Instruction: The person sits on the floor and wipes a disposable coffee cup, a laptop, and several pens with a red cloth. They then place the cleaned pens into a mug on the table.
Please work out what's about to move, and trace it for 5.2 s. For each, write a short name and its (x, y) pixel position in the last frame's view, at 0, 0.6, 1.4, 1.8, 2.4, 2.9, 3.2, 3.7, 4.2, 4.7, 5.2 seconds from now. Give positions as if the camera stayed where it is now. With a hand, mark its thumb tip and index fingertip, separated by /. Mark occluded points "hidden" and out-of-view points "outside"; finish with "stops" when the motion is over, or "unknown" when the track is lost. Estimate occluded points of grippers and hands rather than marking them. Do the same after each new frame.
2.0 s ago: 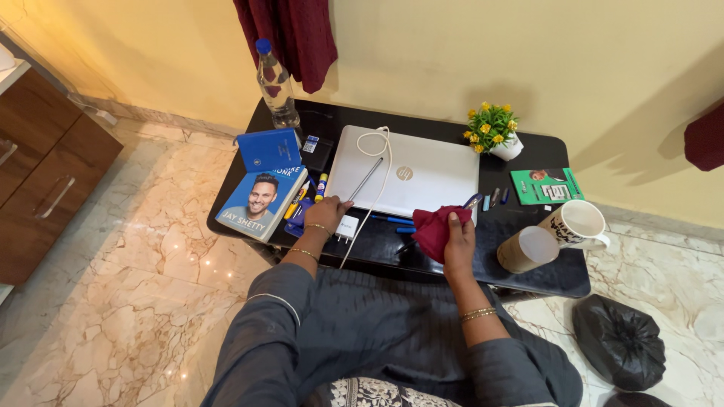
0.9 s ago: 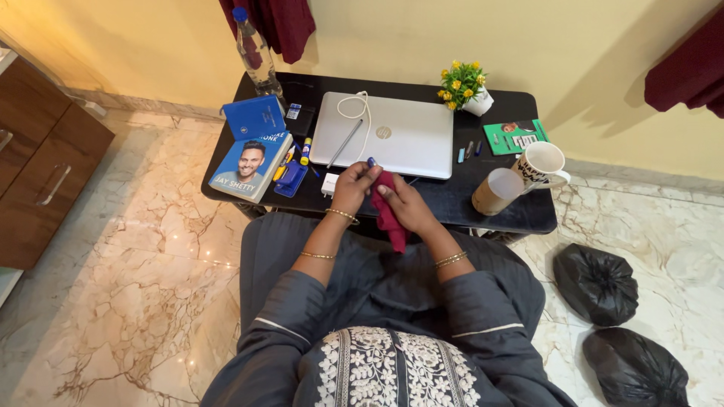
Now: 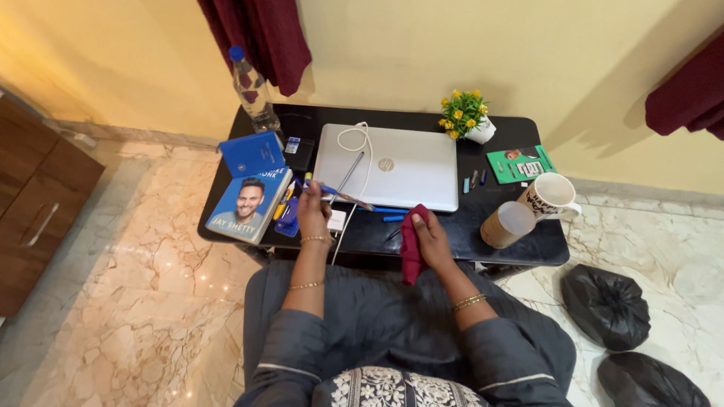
red cloth: (412, 243) (417, 240) (419, 229) (415, 232) (402, 244) (412, 238) (415, 239) (414, 243) (411, 246) (471, 221) (556, 234)
clear pen with blue cap: (340, 194) (383, 201) (382, 197) (381, 197) (358, 203) (380, 211) (385, 211) (408, 208) (424, 200) (452, 188) (546, 188)
left hand: (313, 184)/(322, 190) (372, 205)/(370, 205) (367, 204)/(369, 196) (364, 202)/(366, 190) (357, 202)/(369, 198) (378, 220)/(392, 219) (380, 225)/(395, 223) (394, 230)/(402, 233) (393, 225)/(399, 228) (395, 227)/(398, 228) (391, 218)/(392, 220)
right hand: (414, 216)/(410, 215) (423, 209)/(417, 209) (427, 208)/(427, 204) (424, 211)/(424, 206) (393, 234)/(403, 229) (416, 221)/(419, 210) (418, 216)/(423, 208) (413, 215)/(417, 220) (404, 224)/(409, 221) (468, 196)/(474, 198) (563, 199)/(576, 203)

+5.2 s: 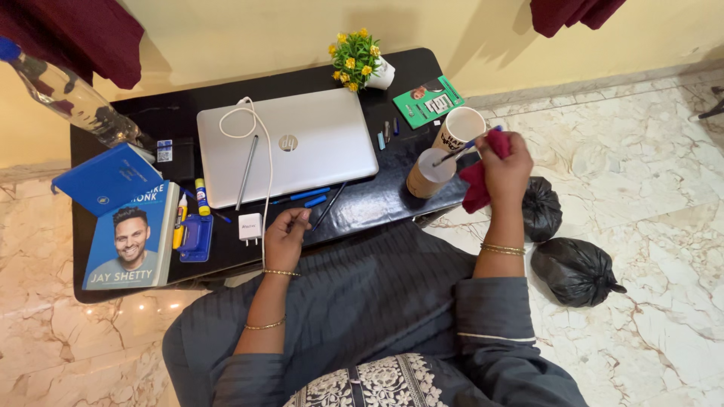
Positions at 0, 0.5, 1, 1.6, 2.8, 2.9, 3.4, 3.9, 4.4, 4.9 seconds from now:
red cloth: (480, 179) (473, 193) (465, 195) (463, 196) (467, 195) (467, 196) (469, 196) (412, 195) (364, 231) (368, 247)
clear pen with blue cap: (464, 149) (456, 163) (453, 166) (454, 168) (456, 168) (455, 167) (429, 161) stops
left hand: (307, 213)/(310, 213) (308, 215)/(309, 215) (309, 216)/(310, 216) (310, 217)/(310, 216) (310, 218)/(310, 217) (310, 218)/(310, 218) (311, 219)/(311, 218) (314, 226)/(309, 220) (297, 224)/(288, 206) (304, 217)/(300, 205)
right hand: (479, 140)/(491, 140) (464, 161)/(476, 156) (456, 169)/(467, 162) (459, 171)/(467, 159) (466, 170)/(470, 156) (467, 170)/(469, 157) (468, 170)/(474, 161) (399, 169)/(406, 160) (340, 217)/(350, 203) (333, 225)/(343, 220)

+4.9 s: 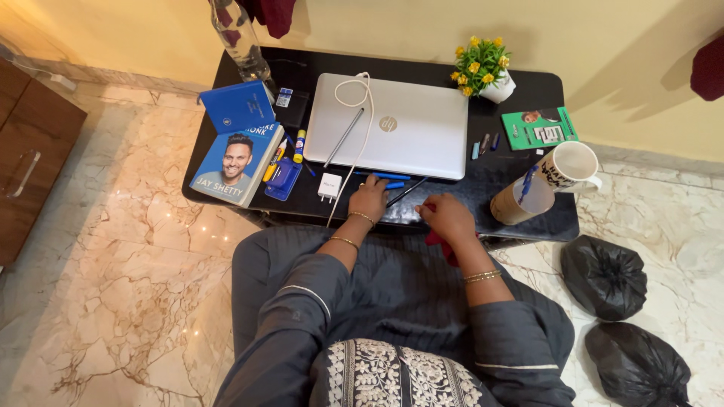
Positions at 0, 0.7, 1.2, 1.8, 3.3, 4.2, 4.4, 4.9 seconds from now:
red cloth: (440, 241) (439, 240) (438, 240) (438, 244) (437, 236) (434, 222) (429, 230) (428, 235)
thin dark pen: (406, 192) (406, 192) (406, 192) (406, 192) (421, 204) (450, 187) stops
right hand: (416, 207)/(425, 208) (414, 207)/(424, 208) (414, 207)/(424, 208) (412, 222)/(420, 212) (424, 212)/(428, 189) (428, 196)/(433, 186) (413, 212)/(410, 182) (410, 219)/(406, 184)

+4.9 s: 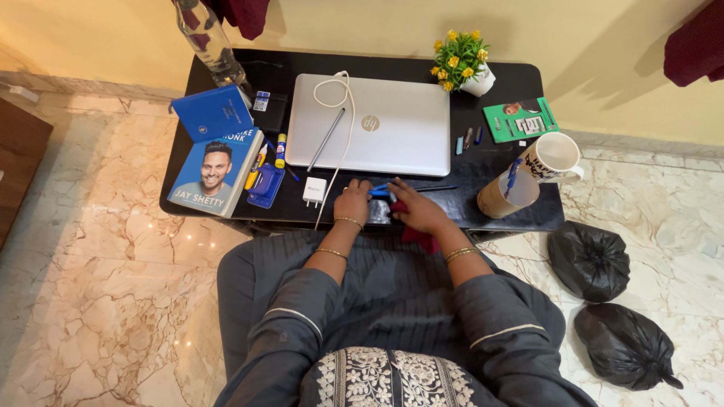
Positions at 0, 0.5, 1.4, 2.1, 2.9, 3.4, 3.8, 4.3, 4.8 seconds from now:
red cloth: (415, 234) (405, 239) (434, 208) (419, 218) (412, 200) (409, 205) (411, 214) (413, 216) (392, 215)
bright blue pen: (377, 188) (372, 204) (399, 157) (379, 178) (380, 179) (379, 184) (379, 190) (381, 190) (366, 185)
bright blue pen cap: (379, 193) (374, 185) (316, 149) (323, 160) (338, 170) (345, 177) (344, 181) (347, 180) (332, 167)
left hand: (367, 195)/(369, 190) (366, 193)/(363, 189) (310, 161)/(311, 153) (317, 165)/(322, 160) (337, 172)/(338, 163) (343, 180)/(341, 173) (345, 187)/(342, 179) (348, 189)/(345, 177) (362, 183)/(367, 172)
right hand: (396, 219)/(389, 183) (386, 218)/(384, 200) (420, 183)/(425, 174) (402, 197)/(405, 186) (400, 192)/(404, 180) (403, 194)/(403, 183) (404, 200)/(404, 191) (410, 200)/(406, 189) (386, 206)/(386, 190)

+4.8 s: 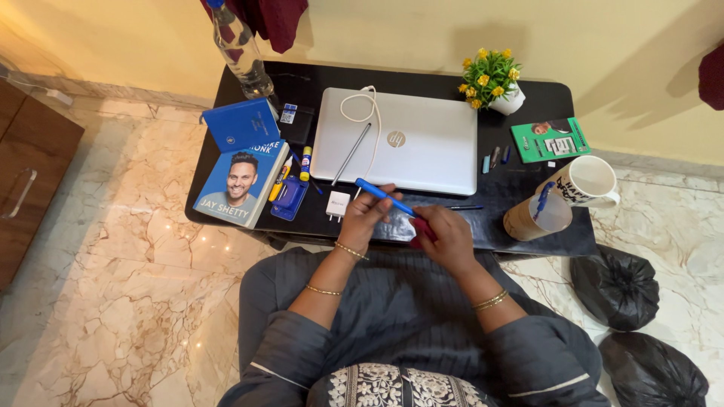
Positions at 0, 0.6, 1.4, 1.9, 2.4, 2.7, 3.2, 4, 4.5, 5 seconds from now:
red cloth: (421, 234) (430, 229) (437, 231) (423, 242) (423, 246) (423, 244) (428, 241) (436, 231) (418, 243) (418, 249)
bright blue pen: (394, 202) (422, 210) (439, 206) (433, 197) (399, 212) (370, 195) (417, 206) (436, 198) (437, 188) (391, 208)
bright blue pen cap: (370, 188) (430, 201) (464, 187) (449, 175) (390, 191) (342, 173) (424, 201) (467, 181) (456, 167) (379, 191)
left hand: (389, 200)/(394, 188) (409, 216)/(414, 229) (415, 223)/(412, 241) (411, 219)/(414, 232) (398, 204)/(398, 196) (349, 183)/(355, 175) (408, 215)/(411, 216) (407, 215)/(408, 221) (408, 217)/(406, 214) (392, 200)/(395, 194)
right hand: (414, 225)/(416, 209) (449, 200)/(439, 188) (452, 189)/(451, 195) (422, 204)/(423, 208) (401, 230)/(416, 229) (404, 224)/(416, 222) (420, 208)/(417, 203) (447, 190)/(442, 191) (412, 210)/(411, 209) (403, 237)/(406, 230)

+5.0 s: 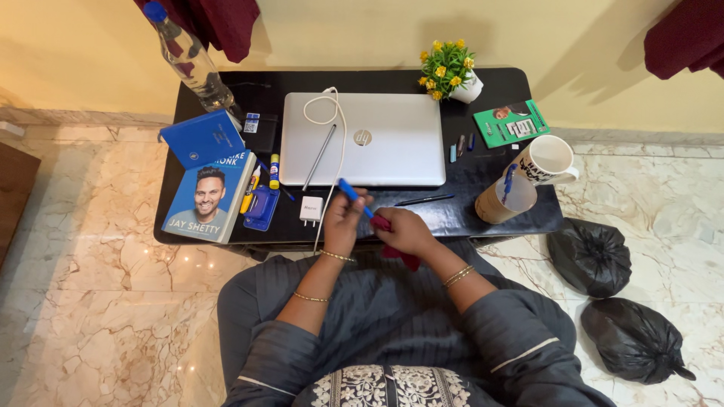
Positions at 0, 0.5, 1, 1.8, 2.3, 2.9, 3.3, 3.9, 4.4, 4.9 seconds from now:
red cloth: (394, 243) (396, 237) (445, 209) (536, 217) (528, 208) (521, 204) (516, 201) (517, 205) (533, 209) (513, 214)
bright blue pen: (362, 206) (390, 201) (430, 185) (528, 187) (523, 172) (521, 170) (520, 167) (521, 169) (520, 172) (518, 163)
bright blue pen cap: (348, 190) (394, 194) (467, 164) (546, 170) (542, 161) (533, 161) (529, 158) (529, 159) (528, 161) (519, 158)
left hand: (362, 197)/(365, 191) (379, 208)/(385, 225) (387, 215)/(387, 229) (378, 204)/(376, 223) (380, 205)/(377, 224) stops
right hand: (378, 232)/(380, 226) (387, 200)/(384, 201) (462, 163)/(460, 165) (534, 175)/(546, 173) (530, 165)/(537, 167) (523, 165)/(537, 165) (519, 163)/(533, 165) (518, 165)/(527, 168) (531, 170)/(545, 166) (505, 184)/(516, 179)

